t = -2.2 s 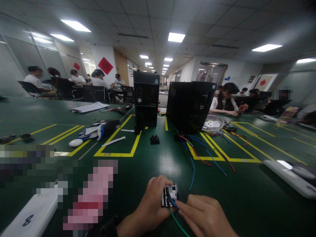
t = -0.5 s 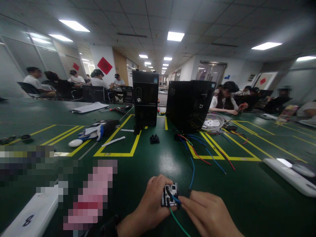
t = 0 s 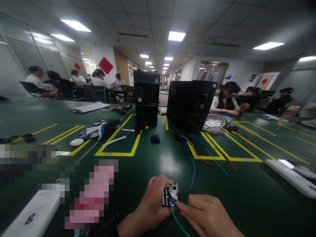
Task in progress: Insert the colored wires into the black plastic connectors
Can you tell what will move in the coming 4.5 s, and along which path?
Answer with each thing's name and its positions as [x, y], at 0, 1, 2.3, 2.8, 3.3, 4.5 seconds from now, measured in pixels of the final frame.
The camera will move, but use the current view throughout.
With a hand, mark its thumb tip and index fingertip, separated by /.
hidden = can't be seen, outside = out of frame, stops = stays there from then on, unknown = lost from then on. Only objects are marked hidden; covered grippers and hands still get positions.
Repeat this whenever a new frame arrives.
blue wire: [174, 201] [178, 201] [173, 205] [175, 201] [175, 204] [228, 187]
right hand: [184, 211]/[177, 207] [189, 205]/[181, 202] [183, 212]/[178, 213] [185, 207]/[177, 203] [185, 212]/[180, 216] [235, 189]/[232, 191]

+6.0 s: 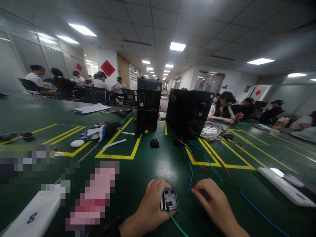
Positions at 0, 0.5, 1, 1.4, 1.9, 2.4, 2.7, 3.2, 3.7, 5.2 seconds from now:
green wire: [178, 225] [179, 214] [180, 207] [182, 199] [180, 202] [174, 208] [178, 204] [173, 206] [190, 185] [216, 200]
left hand: [170, 212]/[172, 193] [169, 209]/[171, 191] [169, 203]/[168, 189] [169, 204]/[169, 189] [168, 205]/[170, 191] stops
right hand: [195, 189]/[196, 193] [185, 189]/[178, 196] [179, 208]/[177, 214] [180, 213]/[173, 210] [182, 215]/[174, 215] [175, 224]/[171, 225] [182, 218]/[178, 224] [177, 223]/[171, 223] [194, 204]/[187, 201] [225, 212]/[221, 207]

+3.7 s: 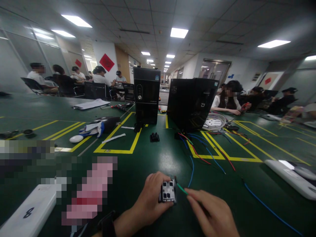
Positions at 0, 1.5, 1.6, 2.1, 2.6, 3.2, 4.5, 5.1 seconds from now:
black plastic connector: [168, 192] [166, 192] [166, 192] [166, 193] [166, 193] [167, 196] [239, 208] [242, 210]
green wire: [182, 189] [219, 198] [223, 195] [233, 189] [247, 191] [264, 209] stops
left hand: [170, 202]/[172, 186] [169, 200]/[171, 185] [169, 201]/[171, 185] [172, 205]/[172, 186] [172, 205]/[172, 186] [173, 211]/[172, 187] [144, 167]/[139, 156] [160, 186]/[164, 175]
right hand: [194, 200]/[186, 196] [228, 207]/[224, 201] [230, 203]/[227, 199] [240, 194]/[236, 195] [251, 196]/[248, 192] [236, 193]/[228, 181] [250, 210]/[234, 193] [192, 165]/[189, 153]

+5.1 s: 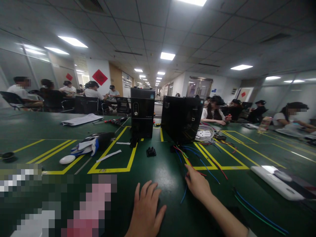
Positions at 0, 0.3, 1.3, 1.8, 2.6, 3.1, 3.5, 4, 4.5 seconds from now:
black plastic connector: [236, 217] [236, 217] [236, 217] [236, 217] [235, 210] [237, 207] stops
black connector with red and blue wires: [174, 149] [173, 159] [167, 185] [166, 199] stops
yellow-green wire: hidden [182, 165] [179, 200] [183, 221] [183, 219] [183, 217] [180, 212] [178, 213] [173, 208]
left hand: [159, 204]/[163, 192] [158, 201]/[163, 189] [157, 202]/[158, 182] [161, 210]/[165, 190] [162, 211]/[165, 194] [163, 212]/[167, 195] stops
right hand: [188, 178]/[185, 165] [192, 204]/[182, 195] [184, 216]/[171, 197] unknown

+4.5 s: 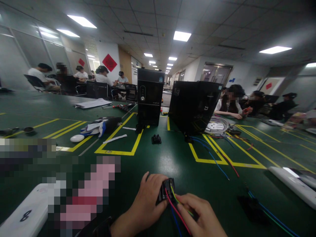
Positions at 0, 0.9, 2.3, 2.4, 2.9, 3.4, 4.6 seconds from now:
yellow-green wire: [175, 197] [174, 194] [176, 191] [175, 191] [178, 192] [175, 191] [176, 191]
right hand: [178, 206]/[171, 204] [182, 207]/[175, 208] [188, 202]/[178, 196] [187, 203]/[177, 197] [190, 201]/[180, 198] [186, 201]/[176, 195] [188, 200]/[178, 196]

